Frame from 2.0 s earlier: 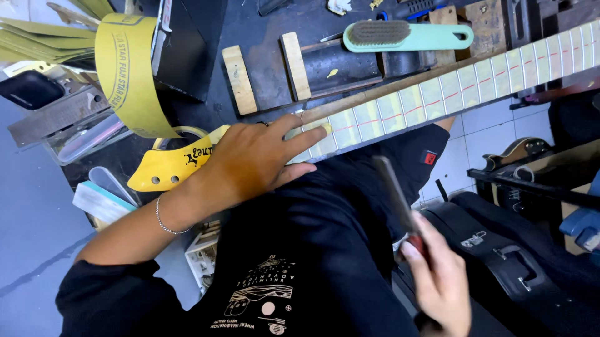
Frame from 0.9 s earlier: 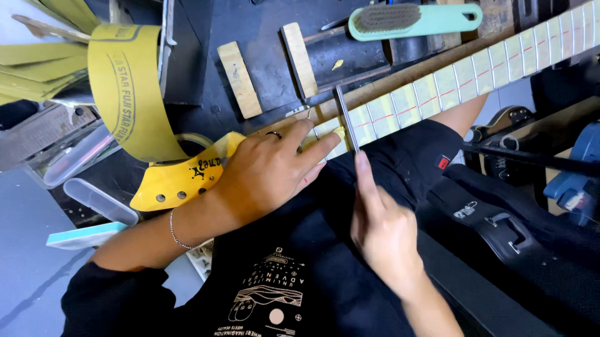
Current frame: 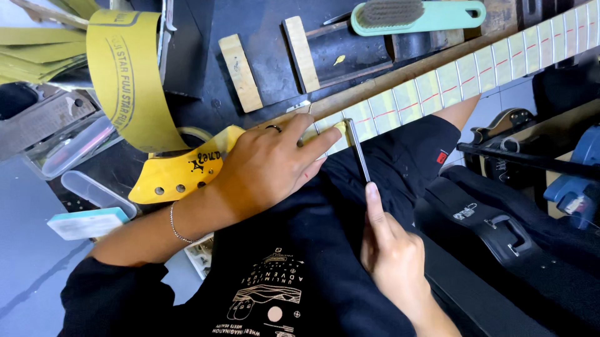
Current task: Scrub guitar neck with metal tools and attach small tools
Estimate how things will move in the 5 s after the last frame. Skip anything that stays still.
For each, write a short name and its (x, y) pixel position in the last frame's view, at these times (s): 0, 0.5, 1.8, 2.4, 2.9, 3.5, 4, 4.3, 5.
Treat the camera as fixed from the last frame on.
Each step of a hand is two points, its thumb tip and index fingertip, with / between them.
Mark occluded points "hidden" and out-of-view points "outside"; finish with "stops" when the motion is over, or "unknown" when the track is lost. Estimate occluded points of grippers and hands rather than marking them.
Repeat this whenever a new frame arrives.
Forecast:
metal fret file with red handle: (363, 163) (361, 163) (356, 140) (359, 155) (356, 145) (361, 158) (354, 141) (360, 163) (348, 122)
left hand: (318, 155)/(332, 135) (321, 160)/(336, 134) (323, 161)/(336, 133) (324, 160)/(336, 133) (322, 160)/(335, 135) (323, 156)/(337, 139) (325, 160)/(340, 140) stops
right hand: (371, 218)/(371, 186) (372, 218)/(372, 184) (372, 206)/(367, 167) (376, 218)/(368, 180) (374, 214)/(369, 174) (373, 215)/(371, 183) (372, 208)/(364, 166) (372, 220)/(369, 185) (366, 204)/(361, 161)

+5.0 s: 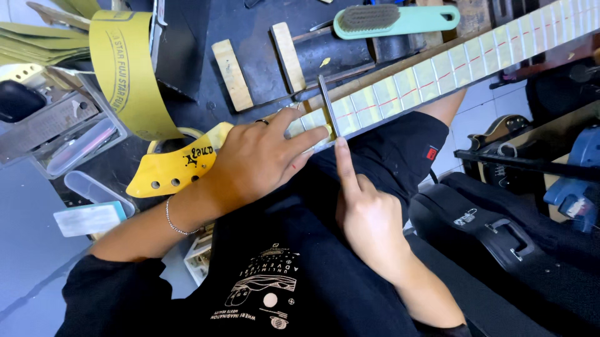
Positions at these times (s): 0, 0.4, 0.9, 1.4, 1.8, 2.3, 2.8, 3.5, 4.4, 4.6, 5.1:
metal fret file with red handle: (333, 118) (342, 153) (345, 158) (346, 161) (343, 154) (351, 155) (349, 146) (344, 159) (464, 165) (479, 144) (401, 70)
left hand: (309, 154)/(323, 134) (309, 149)/(319, 130) (309, 151)/(320, 131) (308, 155)/(320, 132) (307, 157)/(319, 132) (307, 154)/(321, 132) (306, 154)/(320, 130) (302, 153)/(318, 132) (308, 162)/(316, 136) (292, 158)/(300, 137) (219, 180)/(233, 148)
right hand: (353, 196)/(345, 153) (360, 215)/(355, 178) (366, 221)/(360, 186) (364, 220)/(358, 186) (362, 214)/(352, 174) (363, 215)/(355, 177) (362, 209)/(352, 169) (360, 219)/(355, 185) (443, 188)/(445, 162) (446, 154)/(442, 128) (416, 99)/(420, 105)

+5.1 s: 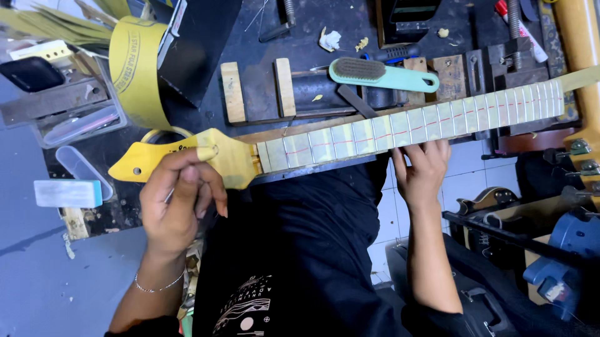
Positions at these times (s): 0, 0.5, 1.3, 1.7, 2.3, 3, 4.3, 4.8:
metal fret file with red handle: (366, 110) (338, 108) stops
small flat metal fret rocker: hidden (248, 189) (300, 149) (307, 131) stops
left hand: (195, 172)/(215, 149) (196, 152)/(205, 133) (279, 157)/(279, 149) (273, 142)/(279, 139) (274, 144)/(278, 146) (272, 144)/(277, 148) (271, 140)/(274, 138) (271, 140)/(275, 139)
right hand: (395, 146)/(397, 152) (390, 169)/(390, 162) (331, 151)/(339, 137) (338, 127)/(334, 126) (337, 129)/(333, 131) stops

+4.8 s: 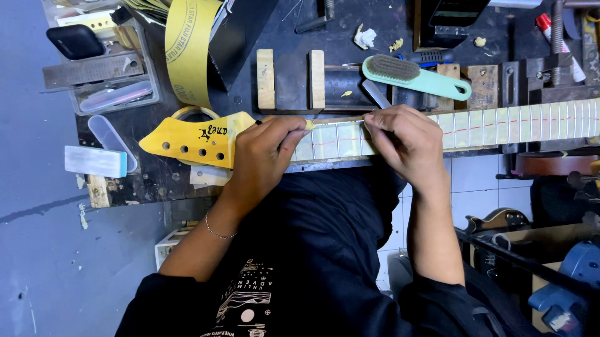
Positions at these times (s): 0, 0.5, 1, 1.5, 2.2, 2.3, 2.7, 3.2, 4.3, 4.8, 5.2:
metal fret file with red handle: (379, 95) (379, 95) (379, 95) (379, 95) (379, 95) (379, 95) (379, 95) (379, 95) (379, 95) (396, 111) (422, 184)
small flat metal fret rocker: (337, 122) (337, 121) (340, 136) (341, 151) (341, 153) (340, 153) (340, 153) (341, 150) (308, 167) hidden hidden
left hand: (303, 128)/(306, 128) (304, 128)/(307, 128) (306, 141)/(308, 141) (306, 154)/(312, 155) (306, 155)/(309, 156) (307, 156)/(310, 157) (308, 157)/(310, 158) (309, 153)/(310, 156) (290, 147)/(285, 149) (276, 129)/(299, 133) (305, 154)/(308, 135)
right hand: (369, 121)/(367, 126) (369, 121)/(366, 124) (371, 134)/(366, 136) (371, 147)/(367, 149) (370, 150)/(367, 150) (369, 150)/(367, 150) (370, 150)/(368, 151) (371, 146)/(369, 145) (426, 170)/(425, 166) (418, 158)/(432, 155) (419, 207)/(426, 200)

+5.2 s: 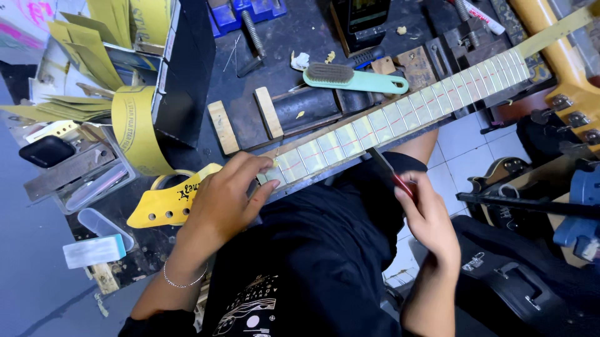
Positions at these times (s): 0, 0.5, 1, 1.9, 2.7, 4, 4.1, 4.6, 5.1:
metal fret file with red handle: (390, 171) (335, 203) (326, 201) (322, 193) (312, 164) (324, 198) (325, 197) (324, 200) (320, 190)
left hand: (273, 181)/(270, 164) (286, 190)/(291, 169) (281, 188)/(296, 172) (277, 184)/(293, 169) stops
right hand: (398, 191)/(403, 183) (353, 250)/(356, 218) (342, 254)/(340, 222) (337, 244)/(332, 212) (334, 229)/(323, 193) (343, 252)/(334, 216) (342, 247)/(331, 214) (342, 251)/(330, 216) (339, 243)/(326, 207)

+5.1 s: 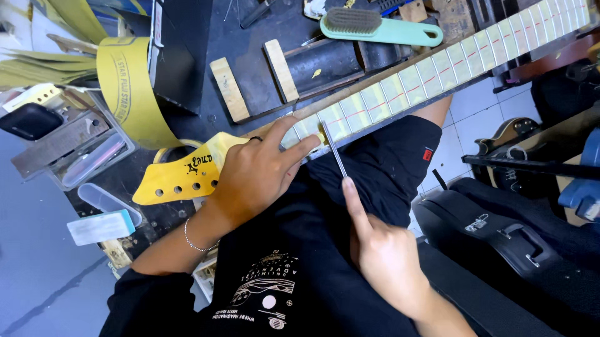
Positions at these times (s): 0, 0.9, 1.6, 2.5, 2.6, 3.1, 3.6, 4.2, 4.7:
metal fret file with red handle: (340, 162) (345, 171) (326, 128) (413, 138) (418, 130) (443, 92) hidden hidden hidden
left hand: (297, 155)/(312, 139) (297, 156)/(314, 139) (297, 160)/(314, 139) (300, 123)/(310, 105) (299, 114)/(311, 99) (336, 172)/(330, 165) (320, 155)/(309, 155) (333, 184)/(327, 163) (335, 150)/(332, 120)
right hand: (360, 219)/(348, 181) (365, 229)/(354, 192) (353, 201)/(340, 156) (421, 157)/(412, 129) (429, 144)/(415, 120) (442, 92)/(446, 83) (450, 81)/(453, 77) (435, 101)/(460, 78) (371, 167)/(373, 132)

